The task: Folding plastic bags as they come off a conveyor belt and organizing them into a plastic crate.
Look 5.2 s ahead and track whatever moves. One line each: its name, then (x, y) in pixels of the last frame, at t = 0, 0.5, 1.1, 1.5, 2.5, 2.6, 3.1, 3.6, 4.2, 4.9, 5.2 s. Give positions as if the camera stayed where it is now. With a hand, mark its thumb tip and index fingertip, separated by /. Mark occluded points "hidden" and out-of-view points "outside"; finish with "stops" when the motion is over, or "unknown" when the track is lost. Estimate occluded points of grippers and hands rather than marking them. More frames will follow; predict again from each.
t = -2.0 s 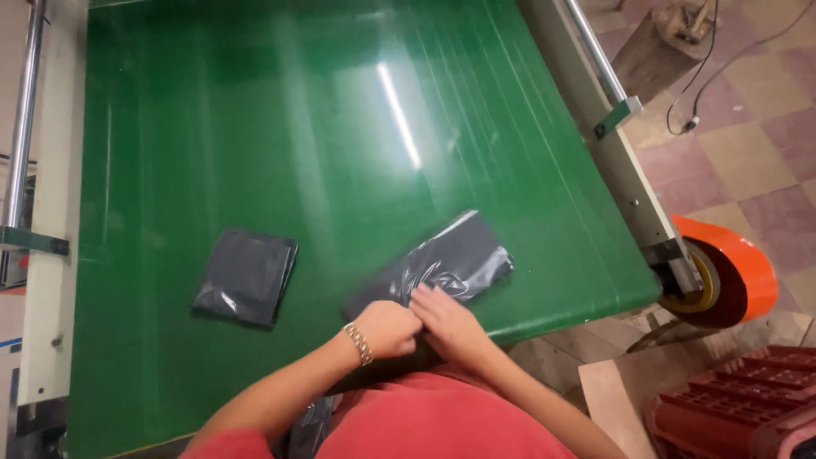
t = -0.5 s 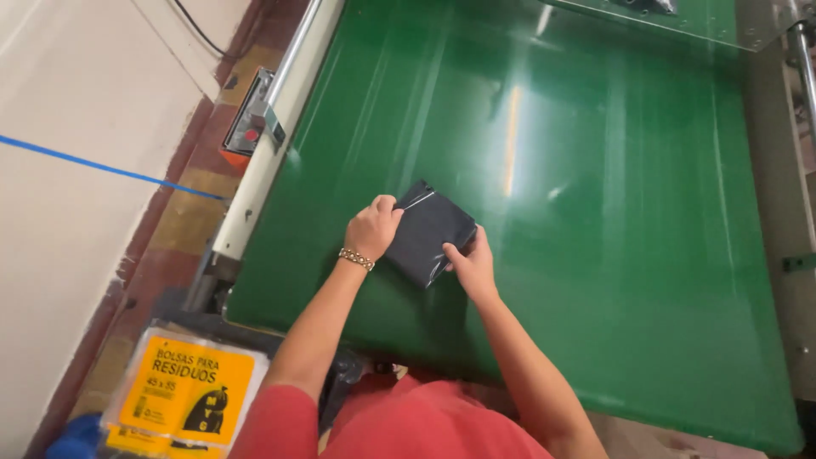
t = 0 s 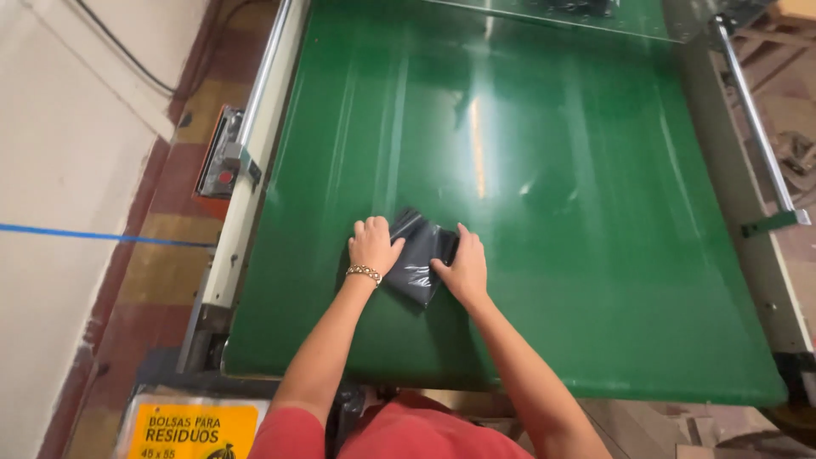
folded black plastic bag: (440, 249) (553, 371) hidden hidden hidden hidden hidden hidden hidden hidden hidden
black plastic bag: (413, 259) (548, 355) outside outside outside outside hidden hidden hidden hidden hidden
black plastic bag: hidden hidden hidden hidden (506, 99) (506, 99) (506, 99) (400, 220) (400, 217) (393, 216) (393, 210)
left hand: (403, 241)/(385, 231) (507, 337)/(521, 329) outside outside outside outside (458, 378)/(455, 359) (433, 314)/(430, 307) (447, 285)/(433, 254) (420, 362)/(420, 306) (334, 322)/(345, 305)
right hand: (434, 260)/(460, 222) (554, 370)/(545, 322) outside outside outside outside (508, 365)/(508, 348) (473, 327)/(479, 305) (476, 304)/(479, 292) (453, 301)/(466, 263) (461, 293)/(459, 271)

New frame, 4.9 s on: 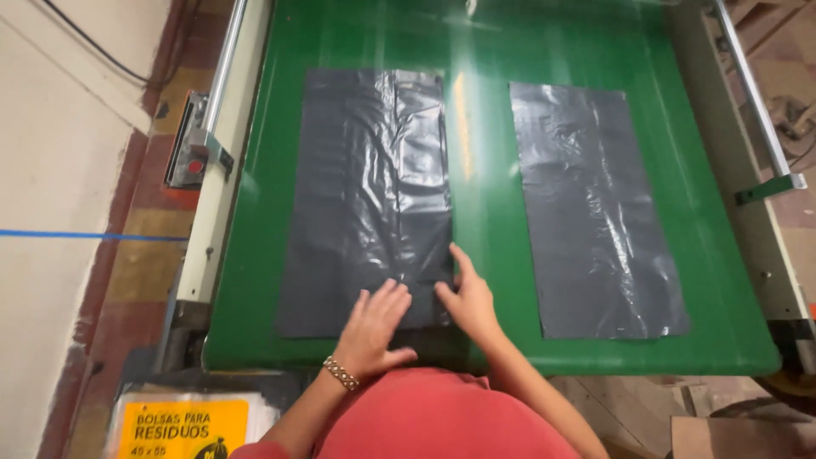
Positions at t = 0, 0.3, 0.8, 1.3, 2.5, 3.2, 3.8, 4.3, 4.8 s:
black plastic bag: (370, 204) (371, 197) (369, 197) (367, 204) (390, 199) (390, 192) (392, 227) (375, 229) (414, 249)
left hand: (409, 352)/(406, 296) (319, 316)/(330, 299) (361, 345)/(379, 298) (404, 350)/(402, 311) (345, 140)/(338, 137) (320, 149)/(359, 173) (342, 211)/(315, 184) (353, 248)/(344, 207) (385, 301)/(375, 298)
right hand: (440, 288)/(451, 249) (449, 280)/(446, 257) (456, 290)/(459, 282) (434, 276)/(436, 279) (463, 152)/(468, 159) (437, 163)/(435, 152) (430, 266)/(431, 254) (406, 237)/(426, 197) (387, 308)/(370, 291)

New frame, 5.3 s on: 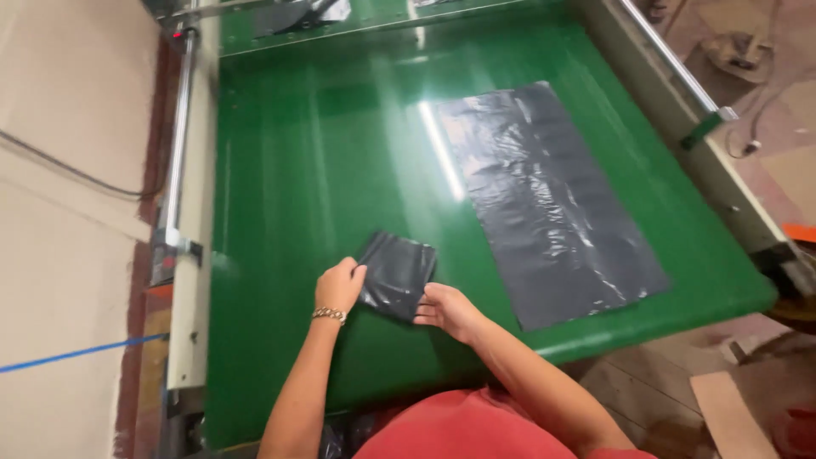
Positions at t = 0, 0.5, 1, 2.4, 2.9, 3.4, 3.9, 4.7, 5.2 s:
black plastic bag: (396, 275) (370, 290) stops
black plastic bag: (544, 201) (527, 207) (533, 201) (522, 234) (520, 225) (528, 258) (536, 251) (539, 262) (550, 260)
left hand: (366, 268)/(356, 276) (520, 327)/(513, 287) (544, 324)/(539, 296) (471, 169)/(460, 171) (491, 190)/(507, 201) (462, 233)/(458, 229) (548, 250)/(543, 221) (543, 307)/(524, 308) (531, 244)/(513, 251)
right hand: (428, 288)/(420, 286) (622, 281)/(664, 276) (646, 251)/(661, 229) (557, 176)/(569, 146) (560, 170)/(563, 159) (605, 266)/(596, 256) (546, 240)/(542, 213) (536, 315)/(523, 297) (576, 268)/(569, 261)

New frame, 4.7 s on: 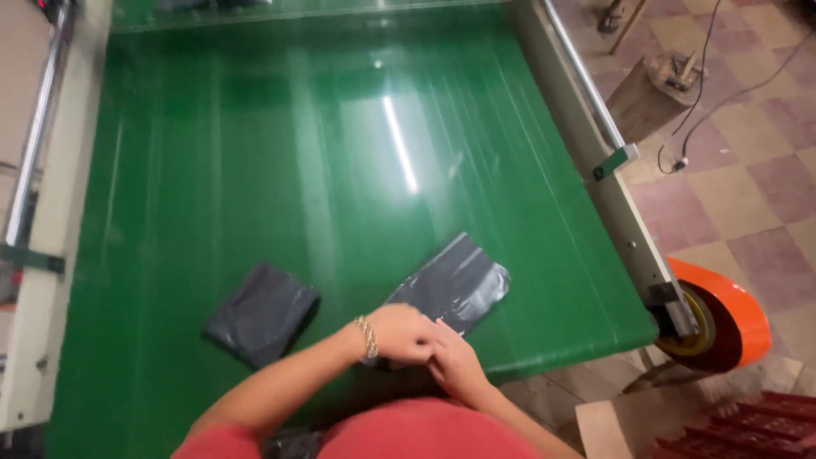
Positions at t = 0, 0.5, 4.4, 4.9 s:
black plastic bag: (444, 291) (459, 285) hidden hidden
left hand: (433, 345)/(418, 342) (435, 273)/(419, 278) unknown
right hand: (426, 353)/(414, 334) (478, 300)/(474, 290) unknown

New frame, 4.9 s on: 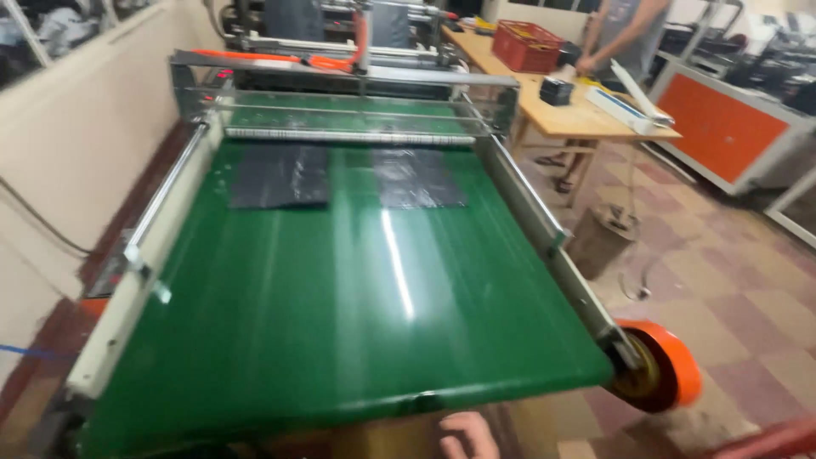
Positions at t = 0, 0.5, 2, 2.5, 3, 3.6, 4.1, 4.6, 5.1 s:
black plastic bag: (281, 176) (281, 176) (258, 258) (256, 258) (252, 295) (262, 287) (261, 281) (265, 283) (249, 291)
right hand: (451, 438)/(448, 428) (348, 375)/(350, 363) (317, 334)/(327, 336) (308, 355)/(317, 322) (333, 388)/(327, 392) (324, 261)/(334, 262) (310, 248)/(325, 231) (313, 256)/(319, 247) (319, 309)/(308, 306)

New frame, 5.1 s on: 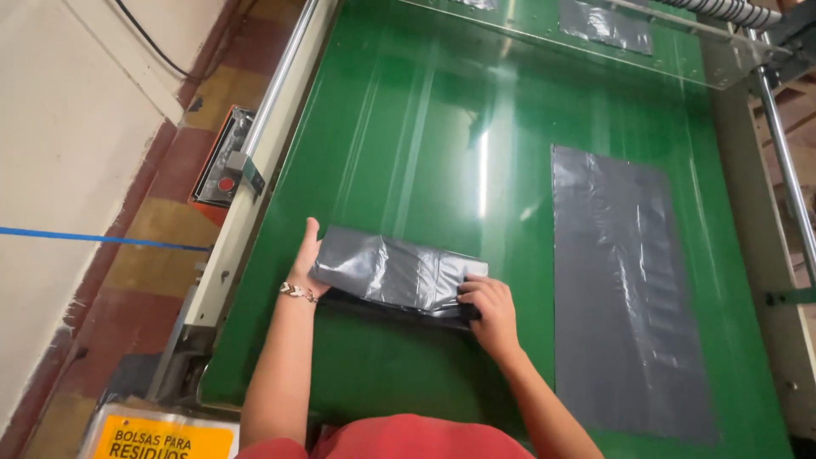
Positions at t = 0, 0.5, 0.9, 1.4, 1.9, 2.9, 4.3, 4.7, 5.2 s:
black plastic bag: (399, 274) (396, 282) (388, 284) (403, 332) (408, 311) (411, 319) stops
black plastic bag: (627, 287) (627, 287) (627, 287) (627, 287) (627, 287) (607, 284) (546, 308) (549, 311) (552, 328)
left hand: (314, 219)/(346, 234) (400, 273)/(398, 245) (351, 313)/(345, 267) (392, 330)/(390, 343) (388, 297)/(375, 289) (595, 402)/(594, 403) (537, 247)/(527, 238) (549, 248)/(540, 227) (509, 261)/(538, 276)
right hand: (468, 302)/(460, 302) (403, 307)/(411, 267) (431, 302)/(453, 263) (407, 375)/(395, 368) (505, 353)/(490, 343) (742, 401)/(755, 376) (653, 279)/(653, 284) (626, 271)/(645, 256) (663, 355)/(665, 350)

